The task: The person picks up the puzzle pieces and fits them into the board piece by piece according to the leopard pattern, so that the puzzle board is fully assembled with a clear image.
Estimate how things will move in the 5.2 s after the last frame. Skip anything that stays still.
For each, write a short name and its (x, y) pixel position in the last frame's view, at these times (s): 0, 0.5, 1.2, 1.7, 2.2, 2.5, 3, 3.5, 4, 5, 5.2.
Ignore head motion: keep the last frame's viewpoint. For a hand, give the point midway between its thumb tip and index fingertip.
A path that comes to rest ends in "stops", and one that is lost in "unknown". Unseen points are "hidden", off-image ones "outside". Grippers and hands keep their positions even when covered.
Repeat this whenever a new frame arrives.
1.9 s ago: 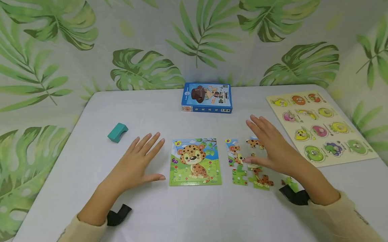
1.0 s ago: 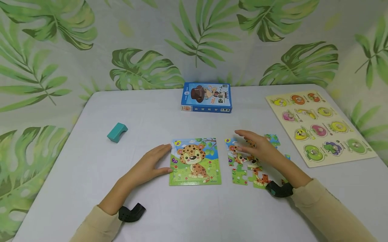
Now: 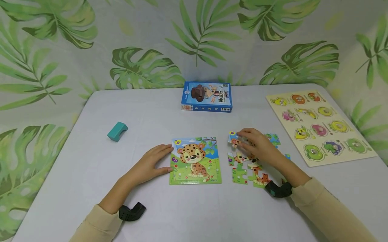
puzzle piece with yellow logo and leopard ear: (235, 140) (208, 141) (185, 150) (181, 146) stops
right hand: (240, 139) (215, 143) (190, 151) (187, 147) (186, 146) (186, 147) (214, 139) (257, 133) (261, 138) (259, 140) (257, 140)

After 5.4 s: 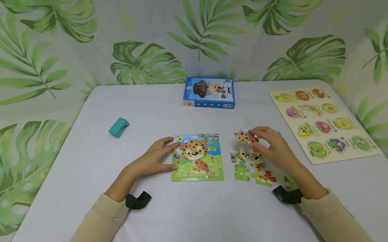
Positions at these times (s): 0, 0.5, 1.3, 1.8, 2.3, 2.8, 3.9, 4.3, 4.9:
puzzle piece with spotted leopard forehead: (246, 136) (205, 145) (196, 143) stops
puzzle piece with blue sky and leaves: (278, 134) (278, 134) (278, 134) (278, 134) (278, 134) (278, 134) (275, 137) (277, 136) (241, 137)
left hand: (181, 154) (184, 153) (191, 153) stops
right hand: (250, 139) (212, 146) (200, 142) (198, 144) (222, 133) (271, 129) (278, 137) (277, 137) (243, 141)

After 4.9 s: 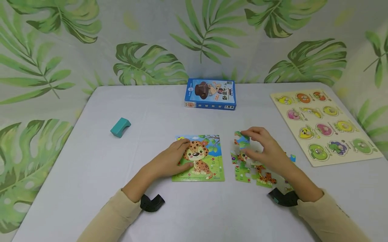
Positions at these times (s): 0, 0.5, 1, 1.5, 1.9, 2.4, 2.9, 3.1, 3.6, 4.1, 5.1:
puzzle piece with blue sky and leaves: (242, 138) (211, 146) (212, 144) stops
puzzle piece with purple butterfly and leopard cheek: (239, 157) (239, 157) (239, 157) (239, 157) (239, 157) (239, 157) (239, 157) (239, 155) (236, 151) (199, 153) (185, 156)
left hand: (195, 153) (205, 156) (208, 157) (207, 153) (190, 149) (178, 153) (178, 155) (179, 156) (179, 158) (179, 161) (181, 164)
right hand: (244, 142) (214, 147) (212, 146) (212, 145) (233, 140) (246, 148) (244, 156) (243, 156) (241, 151) (209, 154) (189, 155)

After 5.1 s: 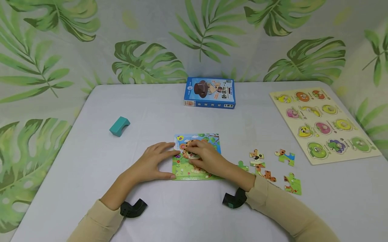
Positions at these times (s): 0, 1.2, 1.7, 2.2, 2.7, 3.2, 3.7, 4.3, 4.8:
puzzle piece with leopard nose: (257, 157) (257, 157) (257, 157) (258, 159) (235, 146) (204, 155) (198, 156) stops
right hand: (189, 154) (250, 149) (260, 157) (258, 159) (235, 146) (208, 152) (200, 153) (198, 156) (238, 145)

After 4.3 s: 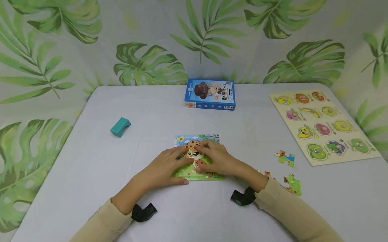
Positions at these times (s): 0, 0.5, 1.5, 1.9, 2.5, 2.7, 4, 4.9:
blue and green edge puzzle piece: (286, 158) (286, 158) (286, 158) (284, 157) (283, 158) (278, 153) (209, 155) (214, 155)
right hand: (198, 156) (237, 145) (287, 152) (285, 156) (282, 156) (277, 153) (209, 155) (227, 157)

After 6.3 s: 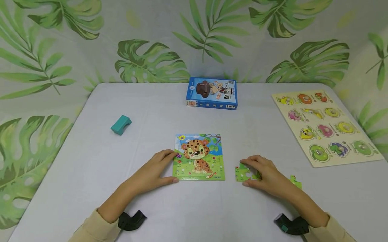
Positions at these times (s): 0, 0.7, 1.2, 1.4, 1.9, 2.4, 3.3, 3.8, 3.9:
green grass corner puzzle piece: (243, 173) (223, 168) (186, 168) (184, 167) stops
right hand: (243, 171) (225, 167) (194, 166) (189, 165) (186, 167) (191, 167) (260, 165) (263, 171) (262, 173)

